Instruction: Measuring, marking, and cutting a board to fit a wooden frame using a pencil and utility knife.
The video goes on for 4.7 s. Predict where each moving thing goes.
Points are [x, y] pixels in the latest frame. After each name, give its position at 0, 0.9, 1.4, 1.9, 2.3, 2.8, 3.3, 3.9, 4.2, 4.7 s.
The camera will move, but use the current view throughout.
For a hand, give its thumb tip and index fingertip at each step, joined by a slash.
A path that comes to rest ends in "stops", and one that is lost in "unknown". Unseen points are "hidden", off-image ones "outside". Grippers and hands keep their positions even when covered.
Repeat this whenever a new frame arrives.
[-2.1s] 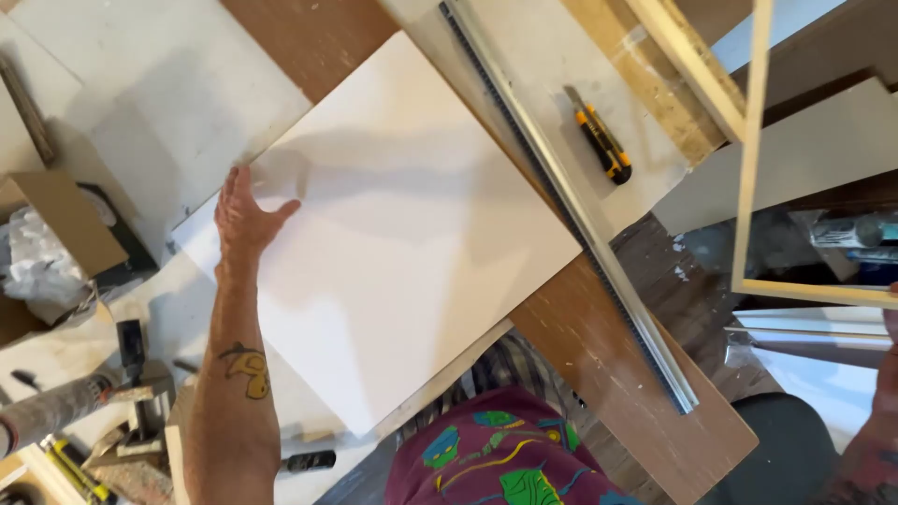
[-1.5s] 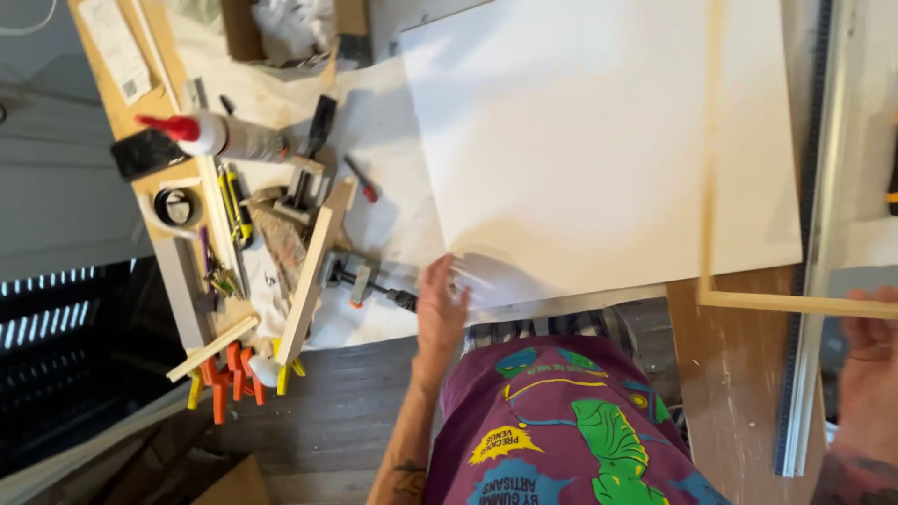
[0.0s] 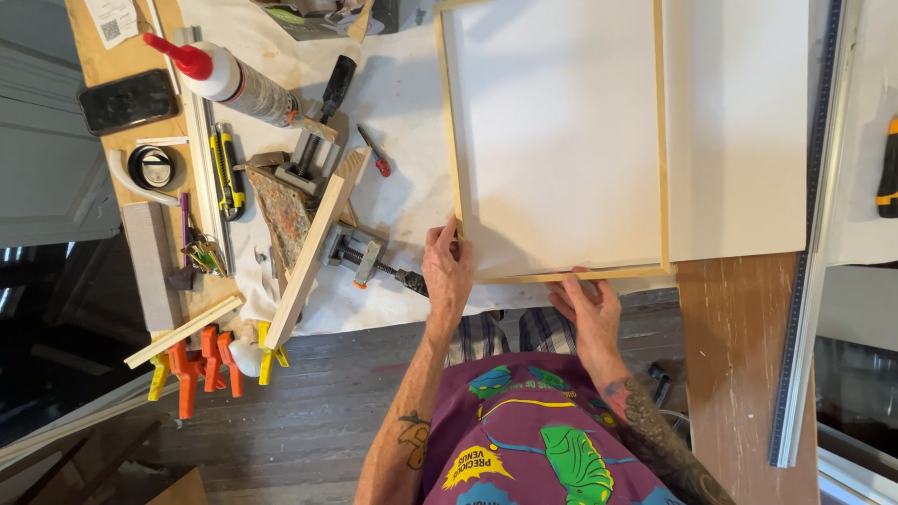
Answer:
large rectangular wooden frame: [558, 133] [563, 131] [556, 131] [551, 127] [556, 114] [555, 122] [546, 121] [548, 117] [546, 113] [546, 109]
left hand: [467, 245]/[456, 218] [489, 279]/[471, 228] [494, 277]/[483, 232] [506, 274]/[480, 226] [479, 178]/[447, 147] [475, 152]/[444, 125] [468, 155]/[438, 126] stops
right hand: [567, 277]/[578, 270] [660, 235]/[670, 201] [668, 225]/[672, 203] [665, 221]/[665, 204] [668, 144]/[672, 118] [752, 72]/[798, 29] [748, 84]/[750, 91] [636, 124]/[652, 68] [641, 109]/[649, 65] [638, 107]/[646, 61]

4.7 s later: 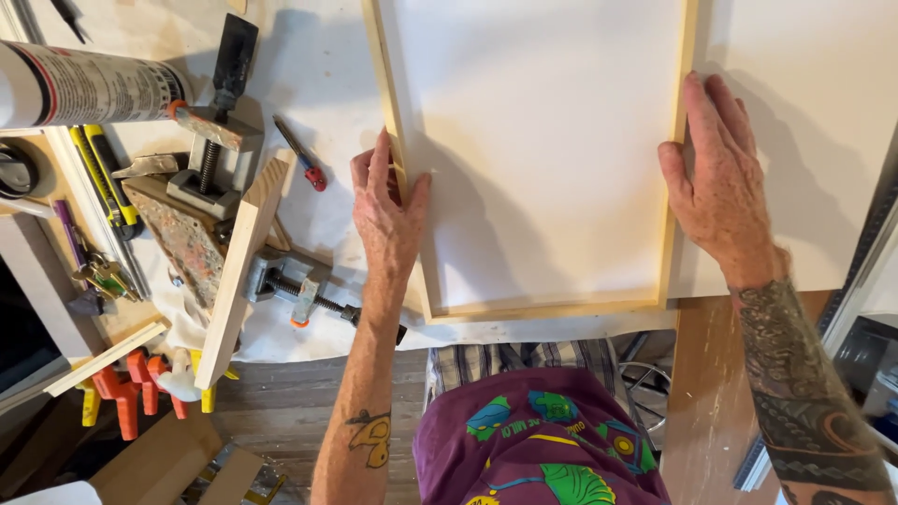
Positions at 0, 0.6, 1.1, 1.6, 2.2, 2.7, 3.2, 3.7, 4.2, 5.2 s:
large rectangular wooden frame: [537, 129] [532, 129] [736, 79] [778, 58] [738, 78] [714, 87] [716, 92] [719, 93] [724, 94] [725, 102]
left hand: [425, 178]/[383, 131] [421, 184]/[387, 138] [576, 145]/[549, 89] [624, 112]/[600, 50] [584, 130]/[567, 64] [567, 141]/[554, 83] [577, 138]/[567, 85] [573, 136]/[568, 86] [571, 137]/[571, 89] [557, 147]/[553, 99]
right hand: [668, 143]/[693, 79] [670, 149]/[701, 79] outside outside outside [890, 123]/outside [876, 141]/outside [871, 139]/outside [875, 139]/outside [760, 284]/[761, 276]

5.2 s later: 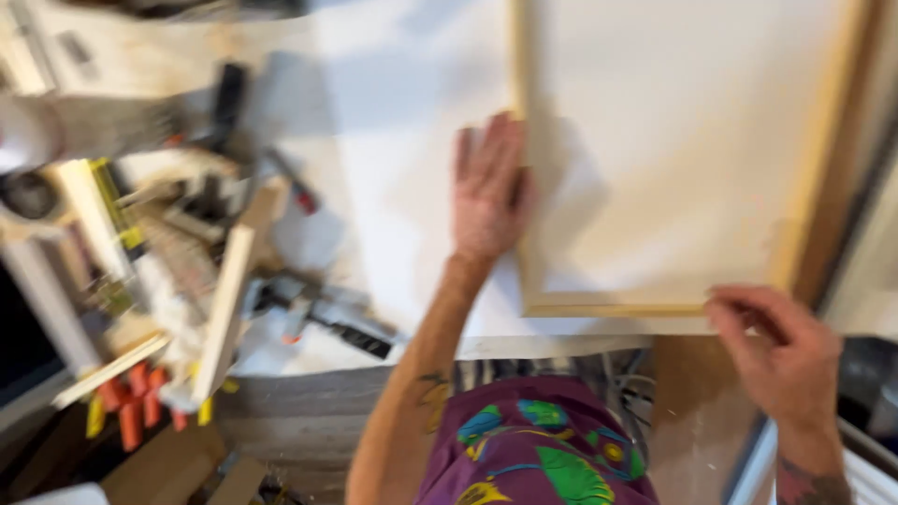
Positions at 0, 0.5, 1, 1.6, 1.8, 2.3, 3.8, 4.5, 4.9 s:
large rectangular wooden frame: [673, 133] [663, 131] [673, 136] [683, 148] [679, 154] [682, 156] [679, 158] [668, 157] [660, 161]
pencil with red cap: [292, 181] [291, 184] [473, 214] [583, 301] [575, 299] [574, 292] [569, 294] [796, 268] [781, 277]
left hand: [523, 173]/[515, 131] [532, 174]/[524, 128] [534, 177]/[531, 130] [561, 267]/[545, 131] [557, 270]/[544, 129] [560, 269]/[545, 128] [554, 267]/[543, 129] [545, 271]/[539, 132] [538, 273]/[537, 133]
right hand: [715, 305]/[716, 297] [299, 225]/[287, 174] [497, 259]/[495, 216] [602, 306]/[594, 293] [598, 302]/[588, 291] [587, 290]/[587, 289] [581, 292]/[583, 293] [784, 273]/[790, 264] [764, 286]/[794, 289]

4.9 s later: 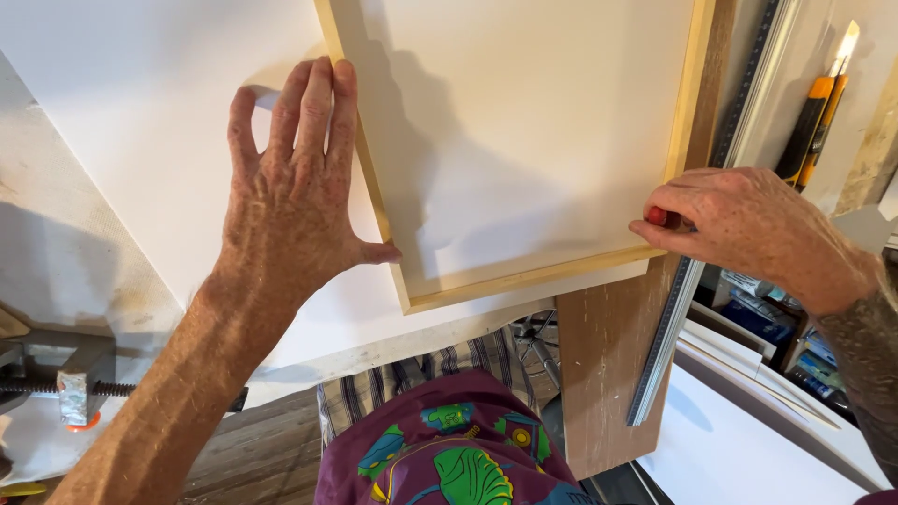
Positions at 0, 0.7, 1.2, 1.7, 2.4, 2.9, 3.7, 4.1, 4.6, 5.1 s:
large rectangular wooden frame: [516, 95] [518, 84] [519, 79] [518, 41] [521, 26] [538, 67] [236, 198] hidden hidden outside
pencil with red cap: [657, 216] [653, 222] [653, 223] [649, 222] [779, 199] [696, 188] [668, 371] outside outside outside
left hand: [396, 261]/[340, 68] [399, 255]/[340, 69] [400, 256]/[340, 66] [398, 259]/[337, 64] [394, 259]/[331, 72] [396, 214]/[347, 178] [30, 453]/outside outside outside [365, 178]/[359, 131]
right hand: [642, 230]/[669, 228] [639, 237]/[661, 233] [638, 233]/[659, 232] [636, 232]/[660, 237] [772, 173]/[750, 176] [648, 179]/[672, 168] [609, 353]/[595, 302] outside outside outside

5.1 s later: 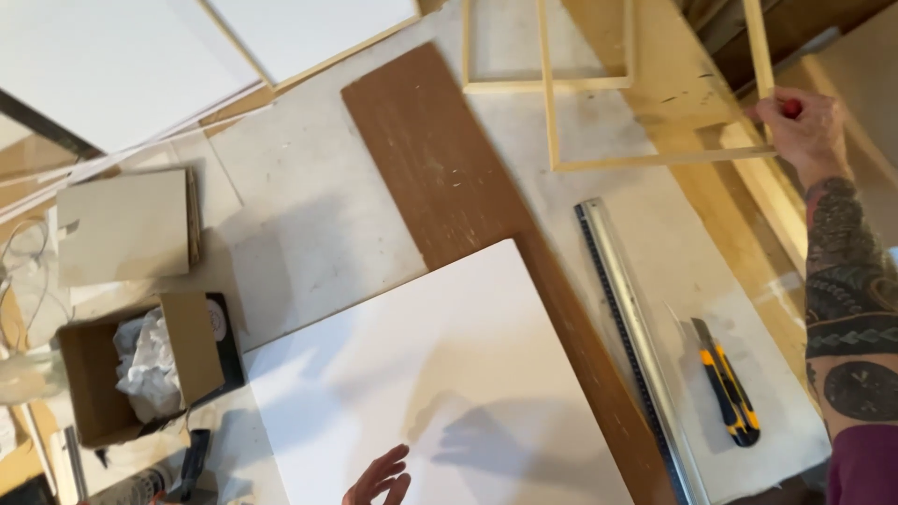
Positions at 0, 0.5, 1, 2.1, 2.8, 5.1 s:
large rectangular wooden frame: [652, 49] [611, 96] [563, 150] stops
pencil with red cap: [790, 107] hidden hidden outside outside hidden
left hand: [407, 475]/[405, 447] outside/[399, 500] outside outside outside outside

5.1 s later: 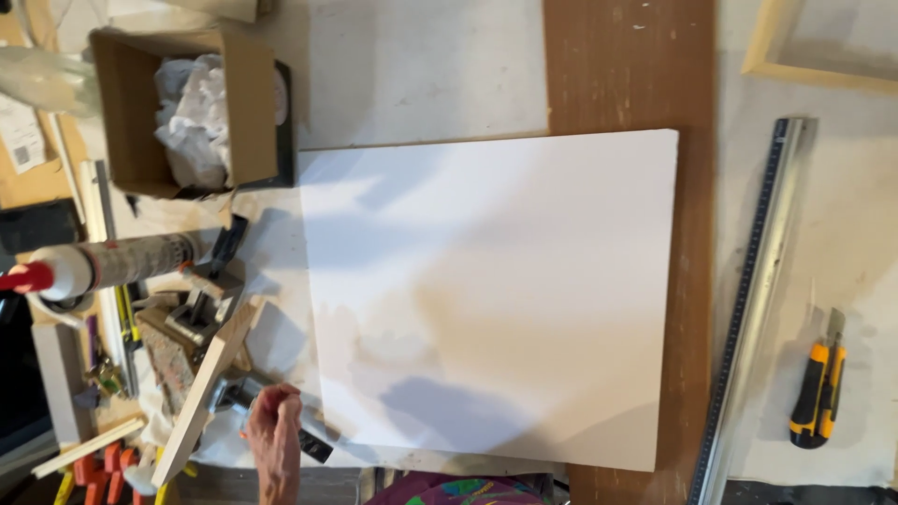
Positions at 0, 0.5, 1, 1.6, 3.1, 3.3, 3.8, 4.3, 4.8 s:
large rectangular wooden frame: [835, 31] [761, 141] [703, 228] [554, 300] [550, 308] [551, 306] [551, 298] [560, 298] [560, 304]
pencil with red cap: hidden hidden [425, 356] [429, 378] [425, 367] [426, 367] [431, 425] stops
left hand: [292, 402]/[299, 399] [318, 377]/[328, 367] [456, 345]/[455, 313] [459, 378]/[448, 347] [453, 374]/[439, 341] [453, 376]/[441, 343] [462, 445]/[438, 390] [460, 439]/[441, 392] [462, 437]/[446, 396]

